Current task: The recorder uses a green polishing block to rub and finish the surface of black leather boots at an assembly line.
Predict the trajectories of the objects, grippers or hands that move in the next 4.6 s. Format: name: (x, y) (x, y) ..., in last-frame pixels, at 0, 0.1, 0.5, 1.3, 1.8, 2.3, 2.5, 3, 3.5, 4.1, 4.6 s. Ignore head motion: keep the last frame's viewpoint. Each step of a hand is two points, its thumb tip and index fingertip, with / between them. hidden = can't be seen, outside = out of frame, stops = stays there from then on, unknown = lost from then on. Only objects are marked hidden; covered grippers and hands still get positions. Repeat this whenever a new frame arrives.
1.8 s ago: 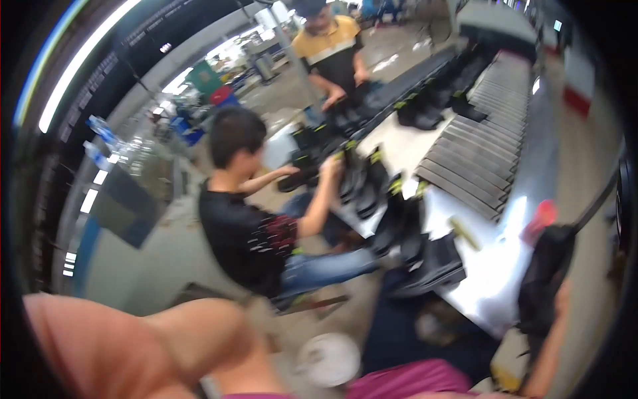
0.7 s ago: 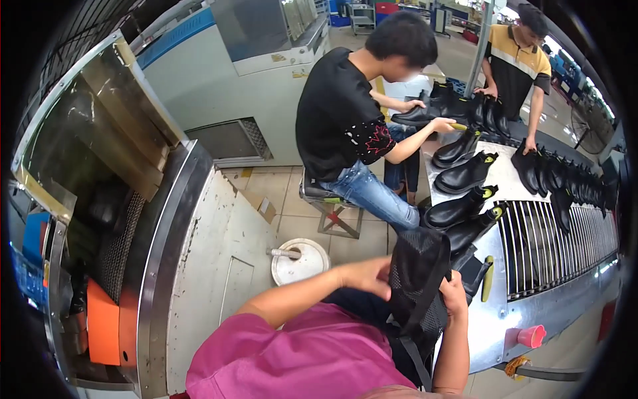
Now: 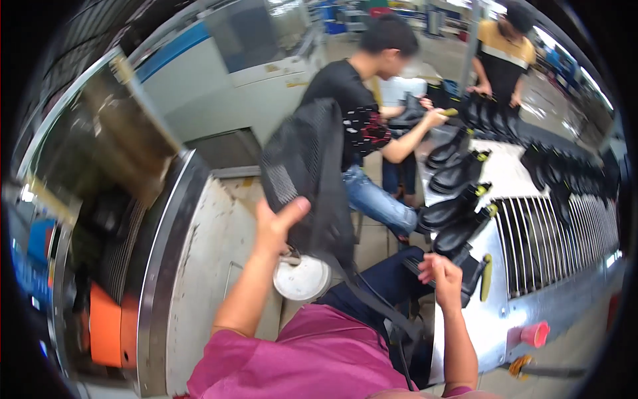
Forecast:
black mesh waist bag: (307, 180) (242, 167) (158, 184) (473, 288) (440, 342) outside outside outside outside outside outside
black cable: (404, 364) (404, 364) (404, 364) (404, 364) (404, 364) (404, 364) (404, 364) (404, 364) outside outside hidden
left hand: (301, 204)/(296, 184) (245, 187)/(230, 170) (154, 185)/(144, 177) (438, 295)/(474, 244) (432, 341)/(460, 330) (421, 277)/(428, 272) (354, 269)/(357, 269) (338, 287)/(339, 286) outside outside outside
right hand: (434, 259)/(423, 259) (418, 272)/(411, 272) (383, 296)/(383, 290) (494, 330)/(494, 322) (430, 367)/(465, 332) outside outside outside outside outside outside

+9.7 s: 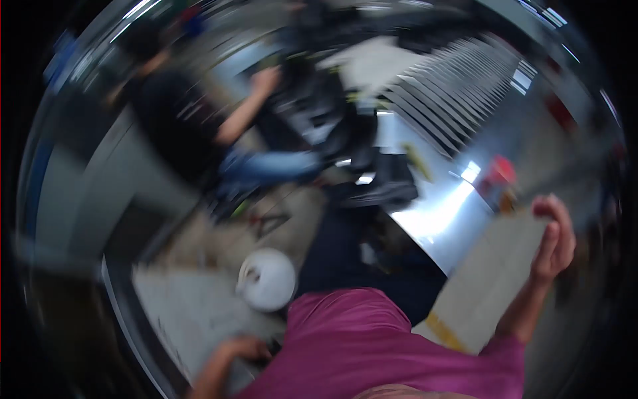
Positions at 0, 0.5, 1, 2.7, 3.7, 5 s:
black mesh waist bag: hidden outside (257, 378) hidden hidden hidden
left hand: (263, 350)/(264, 346) (285, 304)/(268, 298) (274, 280)/(239, 259) unknown
right hand: (546, 224)/(543, 198) (290, 232)/(272, 250) (264, 243)/(256, 209) (280, 271)/(283, 262) (292, 257)/(292, 246) (331, 263)/(326, 253)

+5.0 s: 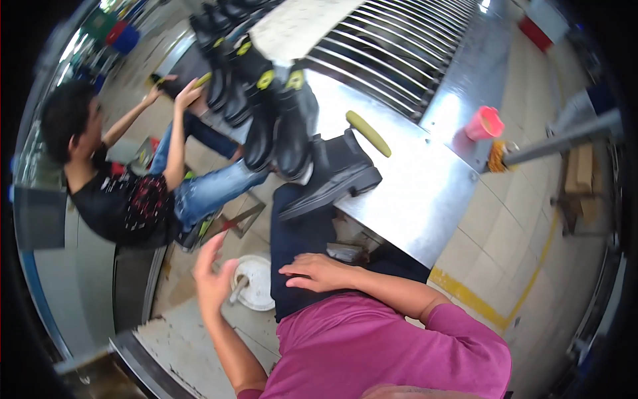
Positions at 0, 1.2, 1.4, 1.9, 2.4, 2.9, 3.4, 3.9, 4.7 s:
black leather ankle boot: (334, 175) (351, 169) (349, 176) (396, 192) (396, 179) (398, 182) (394, 182) (392, 178) (345, 173)
green polishing block: (368, 134) (373, 134) (404, 151) (436, 183) (444, 176) (436, 181) (437, 188) (438, 190) (399, 164)
left hand: (232, 264)/(219, 242) (338, 173)/(317, 148) (341, 171)/(315, 146) (372, 179)/(369, 180) (386, 161)/(379, 159) (379, 153)/(380, 161) (379, 175)/(369, 157) (383, 170)/(373, 157) (336, 194)/(321, 165)
right hand: (294, 284)/(288, 272) (373, 144)/(377, 127) (399, 160)/(405, 141) (426, 184)/(439, 177) (433, 181)/(435, 173) (431, 181)/(439, 179) (427, 186)/(435, 181) (427, 187)/(435, 182) (403, 144)/(396, 141)

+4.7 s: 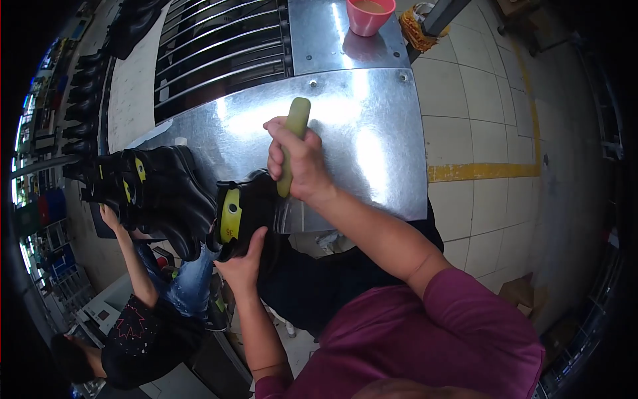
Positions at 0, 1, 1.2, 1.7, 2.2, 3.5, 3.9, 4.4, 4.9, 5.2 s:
black leather ankle boot: (249, 209) (258, 251) (261, 251) (309, 253) (319, 210) (321, 220) (323, 217) (283, 261) (288, 265) (284, 268)
green polishing block: (293, 145) (255, 166) (246, 167) (364, 119) (404, 147) (385, 140) (381, 145) (285, 185) (310, 185) (288, 187)
left hand: (263, 230)/(228, 216) (272, 263)/(239, 241) (271, 259)/(239, 241) (285, 257)/(289, 238) (308, 228)/(303, 214) (330, 244)/(321, 226) (332, 245)/(323, 224) (277, 276)/(262, 266) (281, 271)/(263, 266) (283, 272)/(264, 269)
right hand: (273, 127)/(268, 127) (229, 164)/(235, 167) (220, 171)/(229, 174) (328, 114)/(312, 114) (383, 136)/(371, 135) (363, 120)/(355, 129) (359, 129)/(355, 135) (258, 184)/(256, 186) (292, 166)/(295, 180) (272, 170)/(273, 185)

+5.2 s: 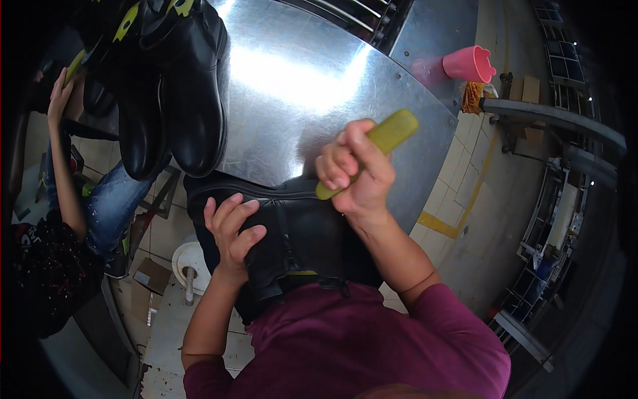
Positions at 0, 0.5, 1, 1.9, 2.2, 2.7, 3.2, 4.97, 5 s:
black leather ankle boot: (281, 234) (285, 238) (289, 232) (300, 233) (360, 222) (364, 194) (367, 192) (310, 174) (311, 177)
green polishing block: (367, 154) (313, 144) (372, 153) (431, 186) (463, 207) (418, 129) (325, 49) (438, 166) (441, 166)
left hand: (271, 238)/(257, 228) (273, 240)/(265, 233) (276, 235)/(267, 227) (290, 245)/(282, 232) (344, 234)/(368, 234) (350, 225)/(381, 214) (357, 220)/(394, 207) (198, 183)/(249, 126) (197, 206)/(245, 144)
right hand: (360, 126)/(349, 140) (287, 137)/(289, 146) (354, 129)/(354, 145) (431, 162)/(412, 142) (459, 193)/(452, 144) (394, 113)/(389, 107) (298, 27)/(300, 29) (441, 143)/(432, 139) (446, 144)/(437, 140)

